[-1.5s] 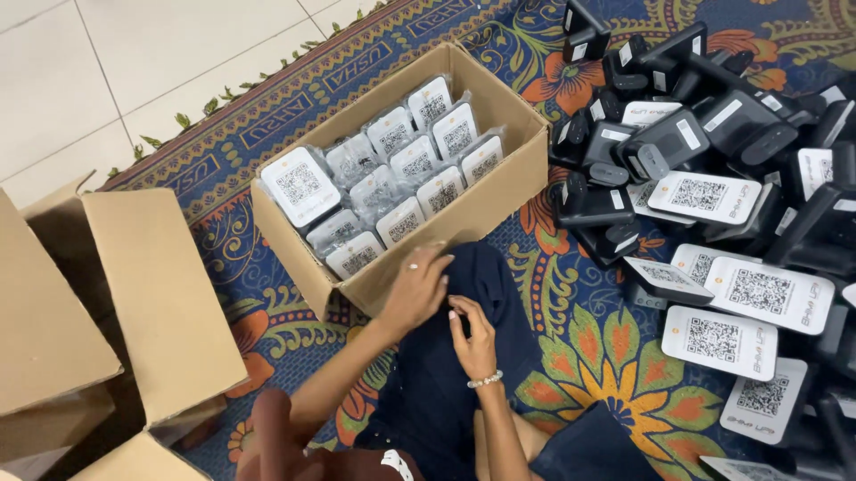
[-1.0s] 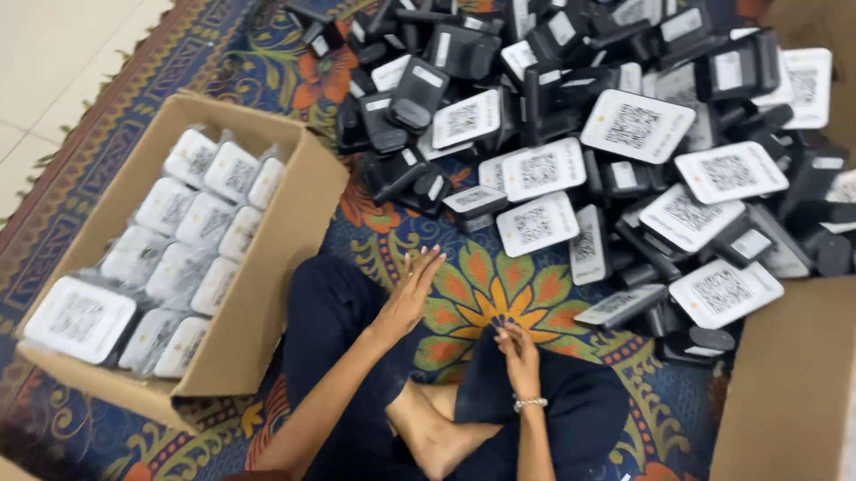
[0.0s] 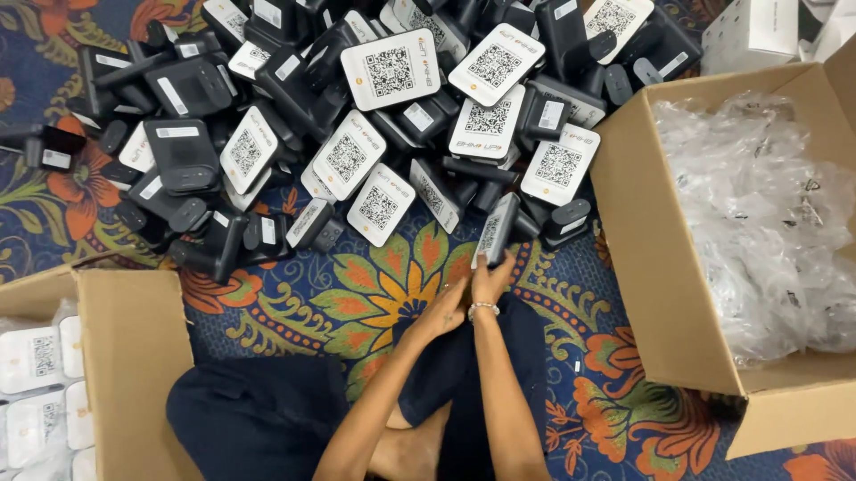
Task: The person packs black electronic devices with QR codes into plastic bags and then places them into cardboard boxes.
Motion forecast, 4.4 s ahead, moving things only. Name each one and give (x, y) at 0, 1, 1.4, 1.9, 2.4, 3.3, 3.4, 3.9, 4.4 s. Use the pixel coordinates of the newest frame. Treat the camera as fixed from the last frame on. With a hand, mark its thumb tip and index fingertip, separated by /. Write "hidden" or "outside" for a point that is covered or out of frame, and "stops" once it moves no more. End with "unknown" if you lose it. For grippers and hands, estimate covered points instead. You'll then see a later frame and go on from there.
black device with white QR code face: (496, 231) (372, 312) (371, 306) (372, 308) (379, 308) (391, 297) stops
clear plastic bag: hidden hidden hidden outside outside (428, 316) (426, 334) (393, 423) (363, 429)
left hand: (463, 303)/(471, 268) (370, 321)/(354, 310) (368, 317)/(355, 306) (366, 320)/(354, 303) (375, 320)/(357, 309) (393, 366)/(386, 356) (389, 378)/(383, 370) (388, 357)/(378, 362) (374, 362)/(367, 353)
right hand: (480, 253)/(503, 249) (357, 311)/(349, 283) (690, 241)/(704, 227) outside outside (444, 291)/(444, 261) (444, 315)/(439, 287) (484, 341)/(459, 324) (461, 386)/(465, 370)

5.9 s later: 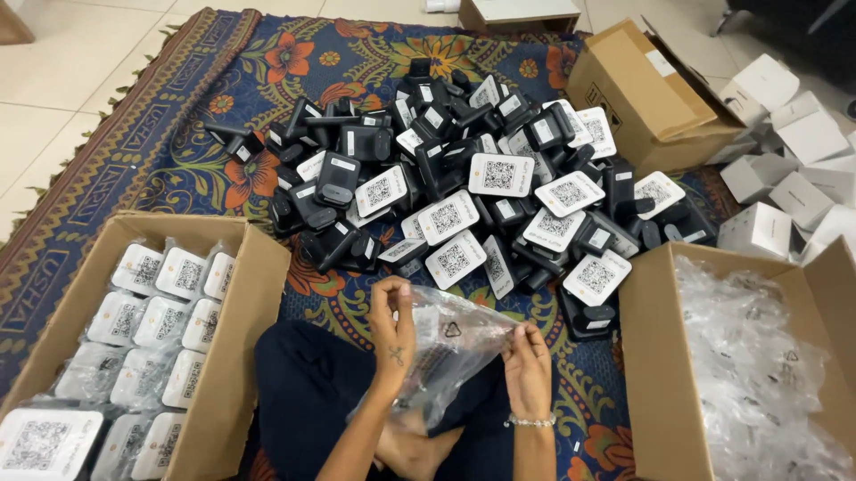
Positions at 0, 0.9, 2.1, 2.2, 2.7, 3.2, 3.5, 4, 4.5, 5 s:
clear plastic bag: (444, 347) (404, 316) (379, 304) (377, 299) (397, 313) (479, 352) (493, 362) (493, 339) stops
left hand: (406, 287)/(405, 285) (436, 254)/(434, 245) (382, 187)/(387, 190) (385, 186)/(388, 190) (388, 201)/(386, 198) (389, 280)/(384, 277) (422, 291)/(431, 282) (448, 305)/(449, 275) (448, 309)/(450, 278) (448, 321)/(443, 295)
right hand: (519, 327)/(516, 326) (452, 263)/(453, 257) (388, 379)/(420, 331) (385, 378)/(421, 334) (438, 340)/(448, 330) (573, 342)/(581, 341) (589, 350)/(594, 353) (549, 353)/(561, 336) (591, 349)/(573, 332) (528, 373)/(548, 372)

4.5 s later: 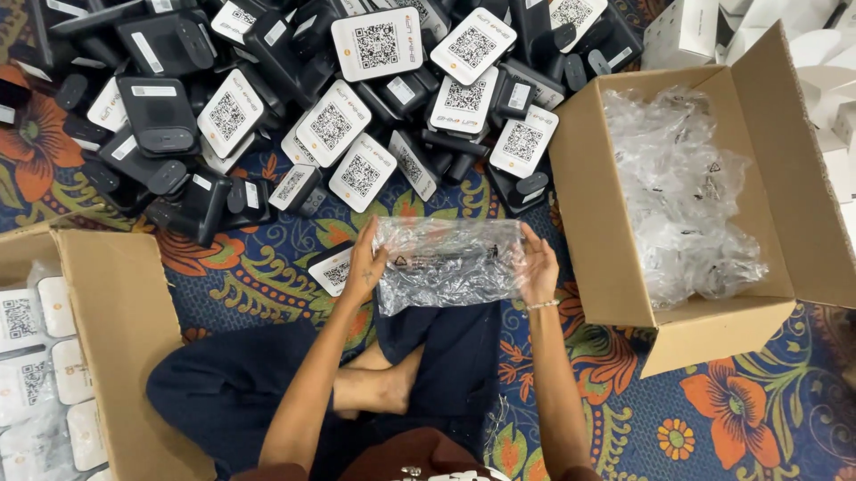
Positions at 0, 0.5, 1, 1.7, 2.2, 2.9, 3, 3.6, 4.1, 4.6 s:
clear plastic bag: (448, 263) (444, 260) (462, 268) (447, 292) (437, 302) (424, 305) (421, 302) (315, 313) (265, 324) (215, 359)
left hand: (384, 246)/(374, 212) (391, 254)/(375, 228) (392, 288)/(394, 286) (369, 320)/(369, 307) (383, 320)/(386, 298) (363, 340)/(361, 298) (361, 341)/(358, 299) (264, 381)/(222, 334) (221, 396)/(177, 363) (246, 345)/(223, 308)
right hand: (544, 239)/(522, 224) (487, 274)/(507, 267) (497, 312)/(492, 295) (519, 285)/(502, 301) (480, 274)/(477, 278) (489, 266)/(484, 274) (488, 264)/(486, 270) (393, 221)/(390, 222) (322, 213)/(320, 213) (312, 227)/(306, 222)

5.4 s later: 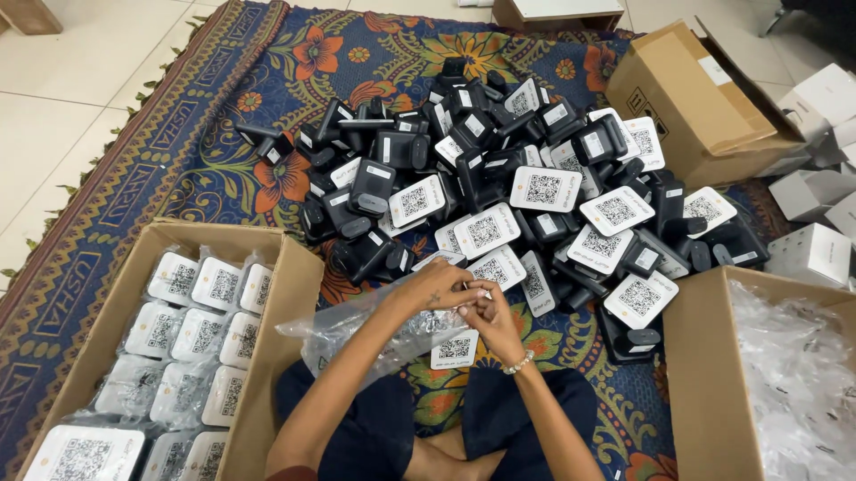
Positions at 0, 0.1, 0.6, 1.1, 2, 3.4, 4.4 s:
black device with white QR code face: (455, 347) (455, 347) (455, 347) (456, 352) (499, 335) (448, 358) (447, 348)
clear plastic bag: (374, 334) (379, 354) (382, 358) (360, 321) (381, 338) (415, 350) (448, 354)
left hand: (481, 296)/(472, 290) (478, 302)/(462, 299) (473, 303)/(462, 303) (471, 318)/(464, 313) (490, 354)/(492, 346) (526, 387)/(525, 385) (530, 422)/(527, 416)
right hand: (462, 310)/(469, 285) (470, 310)/(480, 287) (484, 298)/(481, 290) (454, 347)/(461, 324) (491, 338)/(469, 342) (499, 381)/(487, 370) (464, 377)/(477, 349)

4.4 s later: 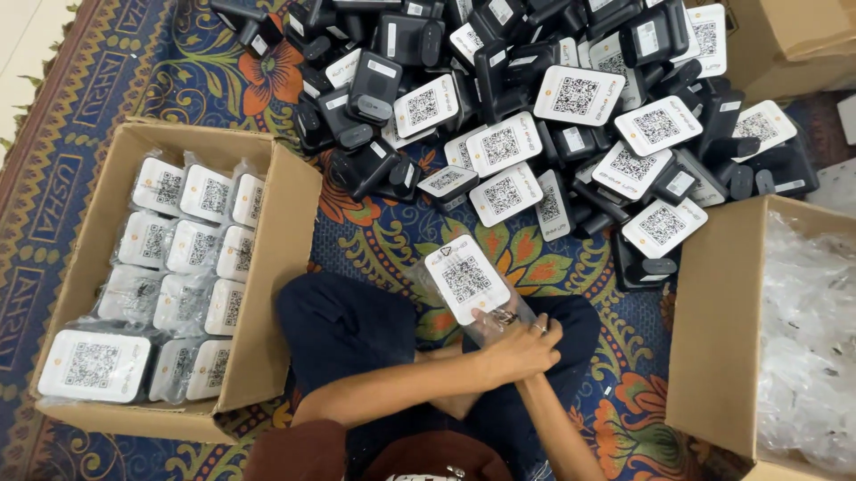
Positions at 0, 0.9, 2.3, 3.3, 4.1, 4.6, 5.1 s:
black device with white QR code face: (465, 278) (471, 269) (480, 273) (490, 274) (473, 290) (472, 281) (444, 290)
clear plastic bag: (465, 283) (472, 283) (477, 285) (487, 280) (470, 292) (470, 284) (443, 291)
left hand: (545, 359)/(543, 352) (510, 343)/(510, 338) (446, 316)/(447, 298) (458, 288)/(471, 269) (431, 291)/(462, 250) (456, 329)/(469, 289) (433, 312)/(424, 275)
right hand: (481, 307)/(498, 279) (464, 307)/(472, 285) (502, 334)/(510, 292) (510, 284)/(523, 280) (497, 292)/(483, 264) (480, 279)/(489, 259) (430, 313)/(414, 280)

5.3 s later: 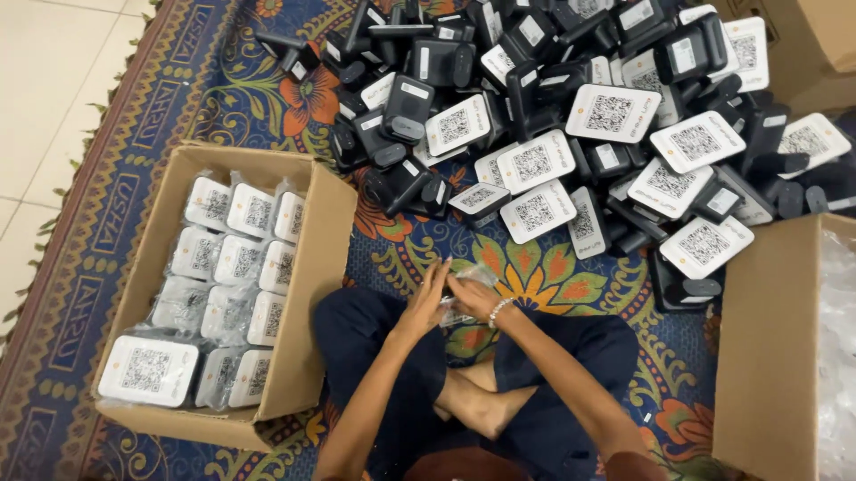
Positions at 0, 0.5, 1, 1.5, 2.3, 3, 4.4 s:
black device with white QR code face: (467, 290) (471, 301) (368, 288) (245, 351) (242, 360) (241, 355) (228, 368)
clear plastic bag: (467, 291) (471, 301) (369, 289) (246, 352) (243, 361) (242, 356) (229, 369)
left hand: (448, 308)/(447, 259) (459, 291)/(443, 283) (340, 294)/(330, 290) (218, 372)/(219, 374) (247, 360)/(212, 361) (213, 355)/(193, 341) (177, 313)/(170, 313)
right hand: (455, 306)/(446, 274) (468, 294)/(472, 282) (355, 255)/(356, 251) (241, 338)/(249, 322) (250, 340)/(254, 328) (235, 328)/(251, 323) (215, 358)/(235, 327)

